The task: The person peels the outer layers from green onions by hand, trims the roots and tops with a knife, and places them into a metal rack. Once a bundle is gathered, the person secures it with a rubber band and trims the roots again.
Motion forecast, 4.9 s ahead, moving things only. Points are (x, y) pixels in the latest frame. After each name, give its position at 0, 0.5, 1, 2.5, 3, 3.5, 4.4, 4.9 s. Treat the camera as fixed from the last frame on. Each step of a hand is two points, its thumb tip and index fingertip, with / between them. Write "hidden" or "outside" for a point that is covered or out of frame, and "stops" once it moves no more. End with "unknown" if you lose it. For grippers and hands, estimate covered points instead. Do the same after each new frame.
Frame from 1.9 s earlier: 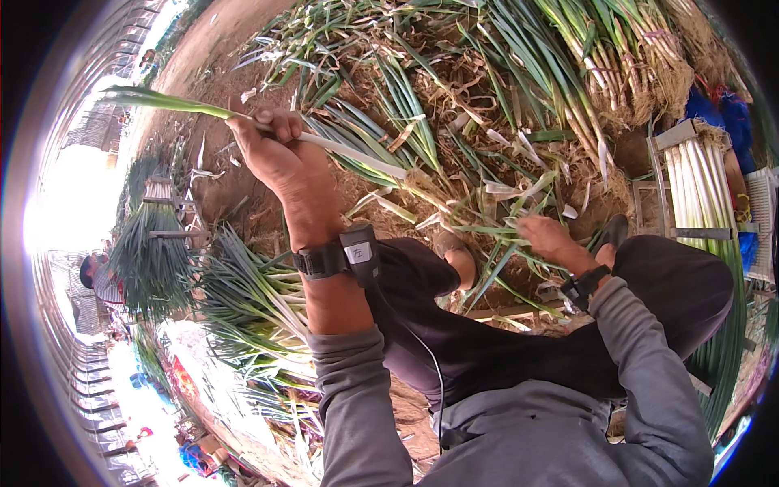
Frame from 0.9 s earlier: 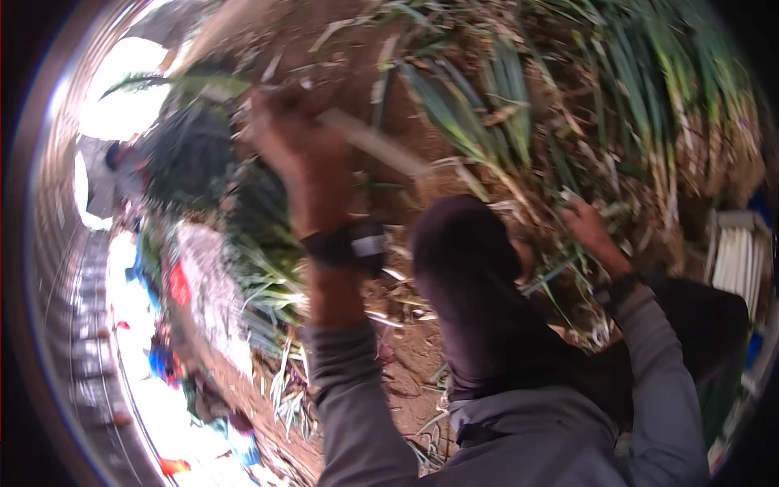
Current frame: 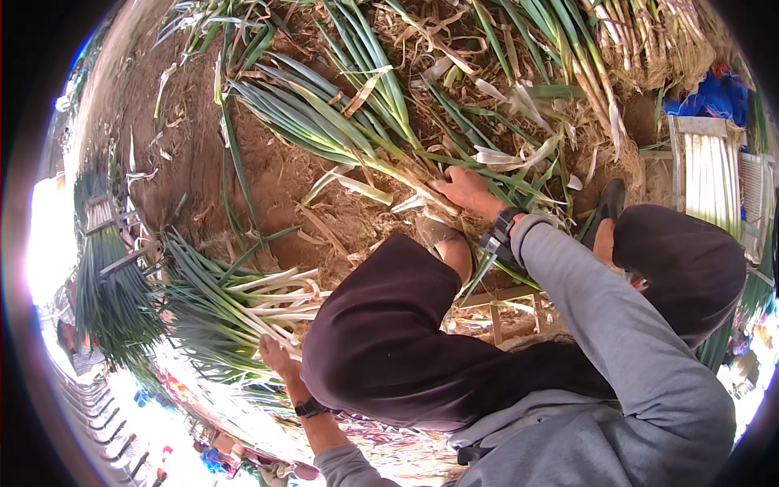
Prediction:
slender green onion: (258, 326) (262, 307) hidden hidden hidden hidden hidden hidden
green onion with spreading leaves: (396, 116) (427, 119) (492, 133) (485, 41) (478, 48) (398, 34) (549, 69) (546, 78)
left hand: (264, 337)/(259, 333) (280, 304)/(280, 302) (198, 303)/(203, 290) outside outside outside outside outside
right hand: (436, 178)/(452, 176) (447, 193)/(452, 188) (495, 157)/(501, 158) (515, 170)/(561, 105) (519, 90)/(507, 71) (571, 181)/(573, 165) (571, 78)/(573, 47) (587, 120)/(591, 89)

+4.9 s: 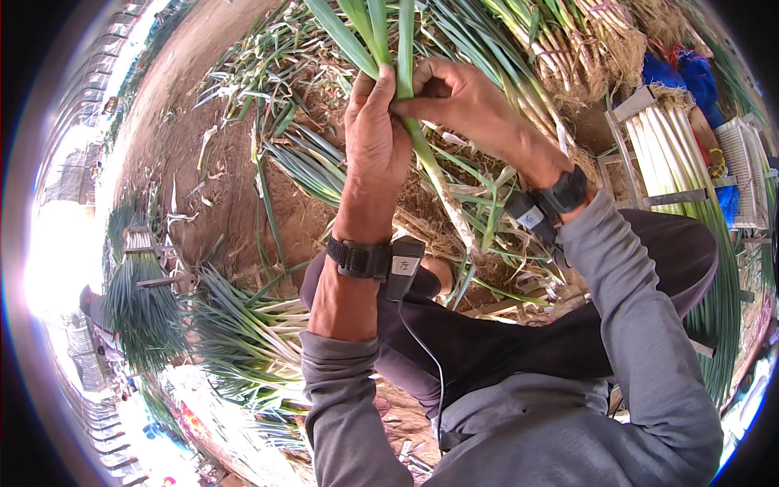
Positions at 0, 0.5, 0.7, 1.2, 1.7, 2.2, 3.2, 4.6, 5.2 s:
green onion with spreading leaves: (399, 107) (337, 115) (322, 125) (315, 111) (312, 118) (310, 120) (334, 122) (327, 125) (286, 152)
left hand: (381, 67)/(392, 57) (300, 85)/(305, 75) (288, 96)/(291, 86) (272, 91)/(287, 70) (262, 100)/(277, 73) (262, 102)/(280, 71) (290, 87)/(327, 54) (260, 91)/(312, 58) (198, 149)/(241, 122)
right hand: (400, 114)/(409, 102) (466, 185)/(464, 176) (478, 231)/(478, 219) (413, 173)/(406, 161) (410, 175)/(404, 169) (404, 174)/(407, 167) (407, 187)/(417, 205) (435, 213)/(451, 218) (522, 236)/(530, 234)

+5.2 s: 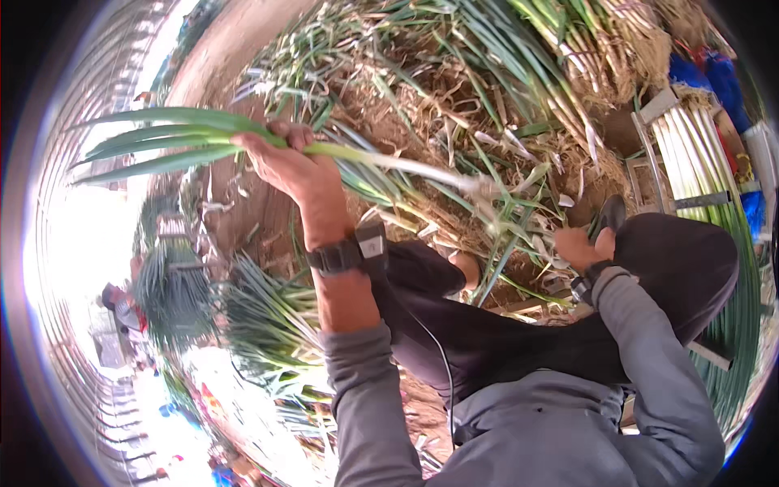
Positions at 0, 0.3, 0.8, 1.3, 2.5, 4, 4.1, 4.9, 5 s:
green onion with spreading leaves: (310, 146) (303, 153) (327, 141) (299, 160) (290, 339) hidden hidden hidden hidden
thick green onion with long white stalk: hidden hidden hidden hidden (391, 197) (416, 62) (413, 58) (412, 101) (391, 105)
left hand: (230, 143)/(269, 119) (231, 152)/(261, 125) (276, 144)/(295, 136) (266, 162)/(279, 153) (262, 351)/(259, 348) (320, 73)/(336, 83) (325, 69)/(342, 78) (375, 49)/(387, 43) (341, 54)/(359, 48)
right hand: (543, 233)/(551, 232) (465, 194)/(455, 169) (465, 218)/(458, 206) (507, 218)/(501, 202) (467, 227)/(472, 221) (520, 148)/(521, 143) (521, 156)/(523, 147) (450, 118)/(453, 115) (466, 146)/(471, 141)

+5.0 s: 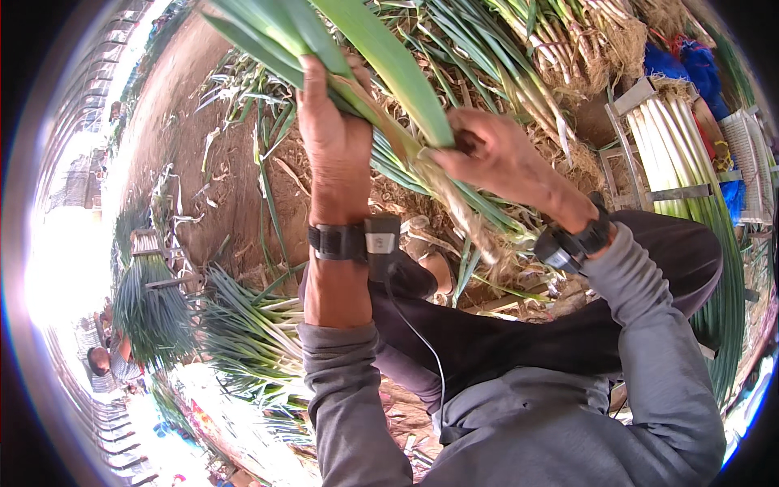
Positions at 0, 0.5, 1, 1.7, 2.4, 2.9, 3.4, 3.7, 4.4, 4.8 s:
thick green onion with long white stalk: (363, 107) (340, 120) (386, 111) (385, 99) (325, 110) (329, 100) (352, 96) (351, 101) (330, 97) (351, 95)
left hand: (305, 58)/(326, 48) (302, 88)/(287, 76) (314, 77)/(335, 66) (365, 62)/(354, 54) (302, 77)/(282, 79) (298, 73)/(289, 73) (314, 71)/(325, 53) (307, 74)/(321, 56) (283, 70)/(288, 54) (306, 67)/(320, 51)
right hand: (443, 156)/(448, 148) (481, 183)/(481, 154) (381, 126)/(384, 107) (399, 128)/(405, 118) (495, 223)/(494, 213) (400, 172)/(408, 151) (409, 165)/(406, 153) (419, 190)/(424, 179) (485, 213)/(480, 200) (410, 155)/(406, 148)

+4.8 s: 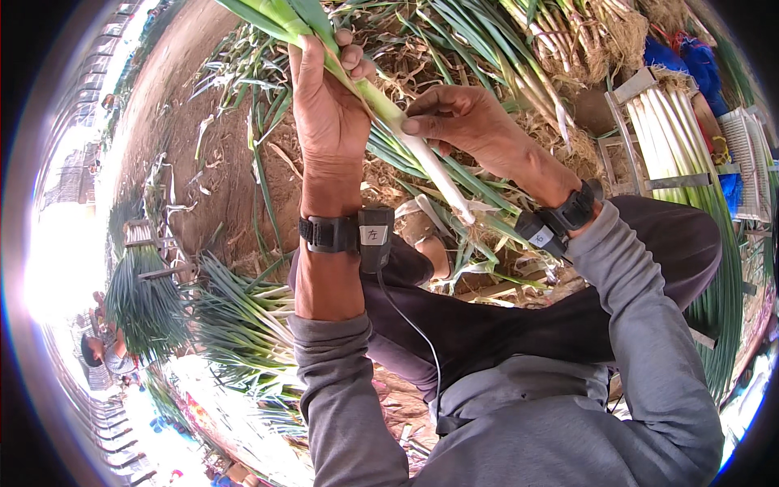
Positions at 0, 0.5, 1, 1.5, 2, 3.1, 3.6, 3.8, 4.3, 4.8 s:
thick green onion with long white stalk: (347, 75) (341, 76) (280, 95) (241, 116) (260, 132) (310, 85) (359, 78) (476, 60) hidden (722, 206)
left hand: (303, 41)/(317, 27) (299, 42)/(315, 30) (246, 59)/(244, 52) (195, 97)/(194, 91) (222, 118)/(231, 116) (279, 50)/(284, 44) (319, 59)/(334, 53) (421, 57)/(442, 52) (514, 74)/(516, 68) (518, 84)/(512, 78)
right hand: (407, 129)/(403, 124) (416, 164)/(427, 156) (478, 224)/(480, 218) (440, 183)/(432, 145) (428, 190)/(412, 170) (452, 114)/(454, 120) (442, 117)/(416, 121) (489, 42)/(447, 53) unknown

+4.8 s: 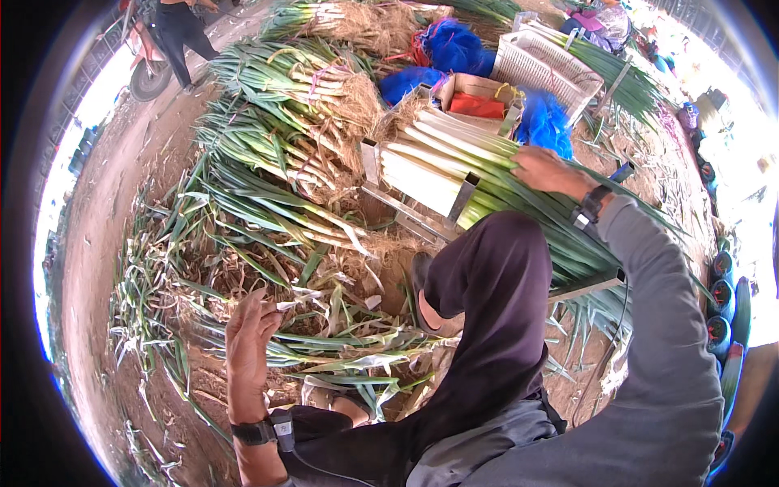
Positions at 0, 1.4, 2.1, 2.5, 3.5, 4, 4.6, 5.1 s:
large green onion with a withered leaf: (341, 353) (317, 352) (243, 320) (240, 321) (205, 321) (178, 377) (198, 329) (210, 344)
left hand: (254, 306)/(257, 292) (174, 401)/(175, 384) (174, 374)/(179, 366) (167, 358)/(178, 347) (148, 375)/(140, 354) (142, 397)/(133, 392) (164, 364)/(157, 347) (165, 362)/(162, 344)
right hand: (514, 173)/(519, 168) (345, 362)/(343, 355) (263, 364)/(276, 361) (280, 377)/(282, 372) (219, 356)/(215, 348) (351, 351)/(344, 337) (201, 364)/(197, 350) (191, 376)/(187, 363)

